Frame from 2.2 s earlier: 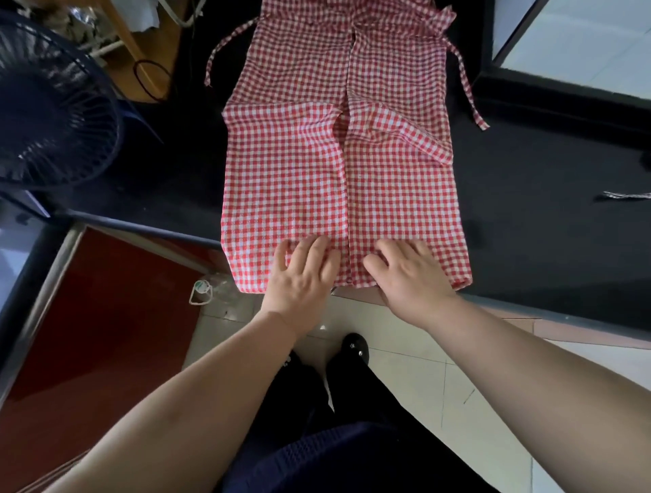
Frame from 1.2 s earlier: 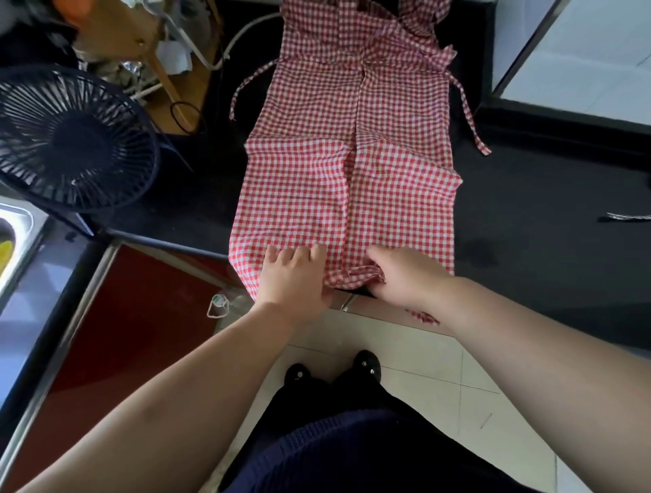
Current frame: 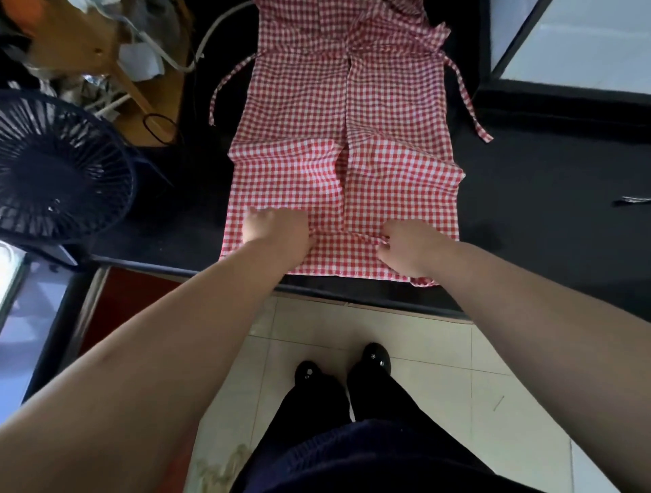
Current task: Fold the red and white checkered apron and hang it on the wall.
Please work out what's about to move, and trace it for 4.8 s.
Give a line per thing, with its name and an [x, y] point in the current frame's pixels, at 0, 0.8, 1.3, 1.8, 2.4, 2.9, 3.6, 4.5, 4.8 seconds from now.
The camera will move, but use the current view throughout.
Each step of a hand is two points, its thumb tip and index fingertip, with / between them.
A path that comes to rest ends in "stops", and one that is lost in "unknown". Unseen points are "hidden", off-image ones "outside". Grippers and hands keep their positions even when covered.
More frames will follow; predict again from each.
red and white checkered apron: [344, 147] [350, 143] [348, 140] [337, 133] [337, 147] [338, 136] [340, 135] [344, 123] [341, 133]
left hand: [314, 232]/[295, 225] [328, 273]/[331, 246] [279, 264]/[288, 233] [231, 235]/[214, 229] [264, 293]/[290, 268] [269, 265]/[280, 250] [231, 216]/[223, 229] [256, 245]/[281, 215] [250, 232]/[254, 224]
right hand: [375, 241]/[378, 240] [438, 237]/[446, 237] [326, 252]/[348, 237] [318, 265]/[347, 233] [351, 276]/[362, 284] [382, 273]/[377, 270] [427, 237]/[434, 242] [386, 240]/[387, 241] [428, 258]/[419, 240]

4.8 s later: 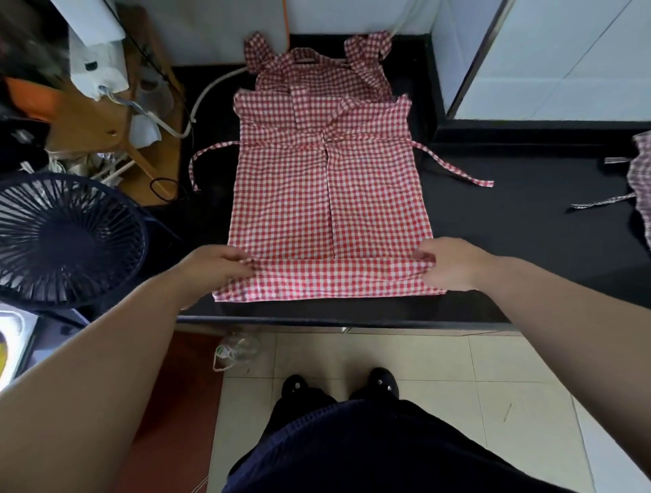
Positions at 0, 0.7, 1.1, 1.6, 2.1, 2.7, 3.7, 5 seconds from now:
red and white checkered apron: [329, 178] [327, 178] [332, 179] [327, 178] [329, 178] [326, 170] [330, 193] [359, 214]
left hand: [256, 273]/[258, 265] [304, 310]/[288, 253] [273, 292]/[298, 267] [265, 255]/[259, 253] [249, 249]/[224, 238] [282, 277]/[296, 242] [308, 307]/[299, 244] [281, 250]/[250, 233]
right hand: [419, 277]/[409, 262] [367, 308]/[372, 250] [374, 293]/[374, 262] [393, 253]/[407, 242] [422, 244]/[441, 244] [364, 259]/[364, 243] [364, 282]/[365, 246] [457, 247]/[449, 228]

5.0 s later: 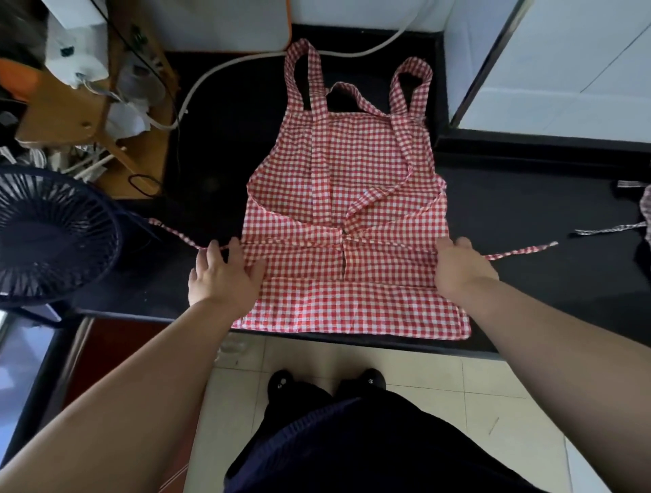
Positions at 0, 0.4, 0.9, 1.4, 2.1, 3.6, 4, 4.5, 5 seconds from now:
red and white checkered apron: [346, 224] [345, 224] [349, 209] [350, 198] [348, 198] [353, 248] [351, 244] [349, 245] [350, 230]
left hand: [262, 256]/[233, 235] [315, 312]/[316, 293] [289, 296]/[306, 275] [287, 230]/[273, 232] [306, 236]/[301, 232] [330, 146]/[311, 142] [330, 109]/[323, 125] [309, 114]/[295, 94] [313, 186]/[315, 168]
right hand: [446, 267]/[441, 245] [359, 321]/[375, 295] [387, 300]/[388, 288] [398, 253]/[415, 246] [380, 245]/[384, 236] [395, 135]/[401, 145] [393, 102]/[379, 110] [390, 124]/[412, 112] [382, 184]/[380, 179]

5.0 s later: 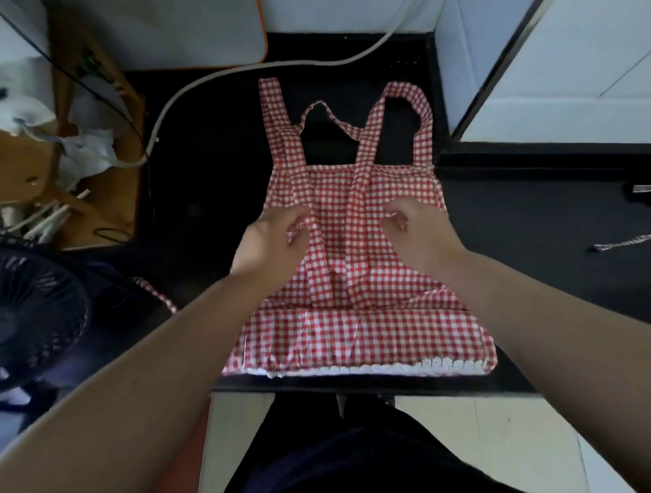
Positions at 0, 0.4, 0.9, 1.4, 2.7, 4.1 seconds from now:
red and white checkered apron: [351, 266] [353, 266] [355, 245] [355, 238] [334, 265] [350, 281]
left hand: [307, 223]/[306, 201] [357, 370]/[346, 321] [315, 305]/[330, 275] [329, 313]/[319, 245] [302, 259]/[267, 262] [313, 302]/[297, 253]
right hand: [383, 214]/[380, 207] [375, 347]/[387, 328] [396, 299]/[396, 290] [381, 311]/[391, 249] [375, 250]/[386, 226] [342, 287]/[336, 258]

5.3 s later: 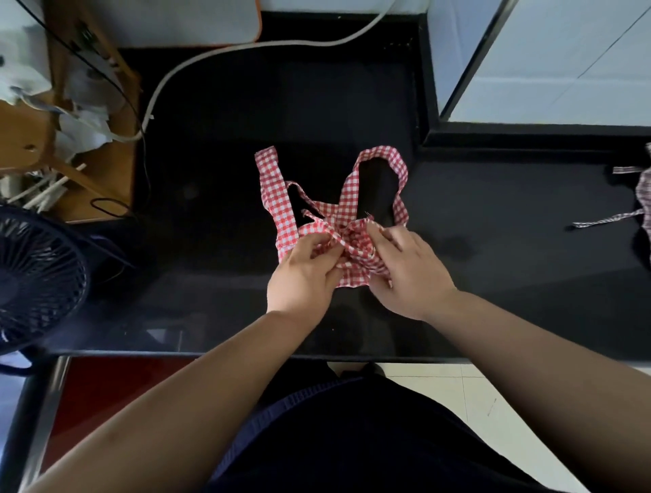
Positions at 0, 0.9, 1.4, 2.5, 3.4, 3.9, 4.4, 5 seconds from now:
red and white checkered apron: [348, 252] [345, 256] [343, 261] [342, 260] [347, 249] [344, 243] [346, 246] [337, 235]
left hand: [339, 266]/[338, 247] [341, 226]/[357, 241] [339, 239]/[349, 245] [335, 235]/[345, 237] [286, 235]/[292, 249] [296, 241]/[292, 253] [298, 255]/[295, 255] [305, 270]/[300, 236]
right hand: [367, 273]/[369, 226] [348, 236]/[354, 259] [334, 235]/[331, 256] [341, 232]/[329, 241] [403, 234]/[405, 246] [398, 231]/[395, 246] [395, 244]/[388, 242] [370, 271]/[379, 232]

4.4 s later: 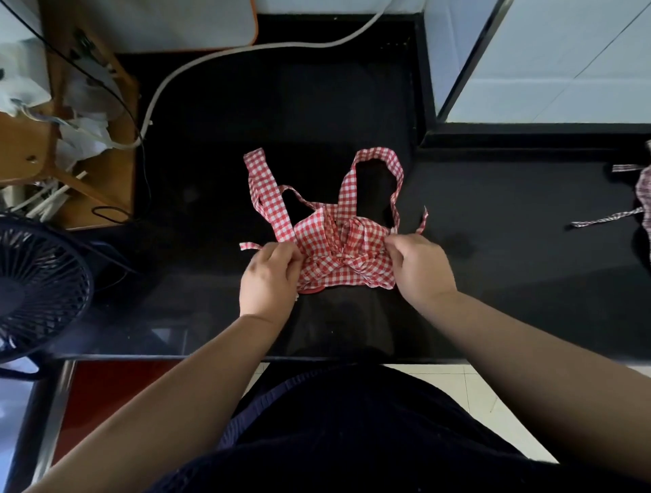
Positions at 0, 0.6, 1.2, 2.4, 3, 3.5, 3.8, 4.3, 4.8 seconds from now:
red and white checkered apron: [344, 249] [336, 238] [337, 210] [333, 246] [314, 236] [321, 220] [317, 213] [309, 224] [303, 219]
left hand: [296, 259]/[294, 259] [304, 274]/[299, 240] [320, 206]/[305, 193] [326, 242]/[310, 249] [291, 229]/[295, 219] [298, 217]/[301, 206] [294, 209]/[297, 208] [287, 211]/[291, 213] [283, 202]/[288, 195]
right hand: [392, 246]/[386, 244] [368, 273]/[377, 234] [368, 194]/[367, 217] [336, 236]/[345, 254] [330, 217]/[348, 239] [351, 221]/[338, 227] [352, 212]/[331, 204] [303, 185]/[315, 203] [311, 183]/[309, 189]

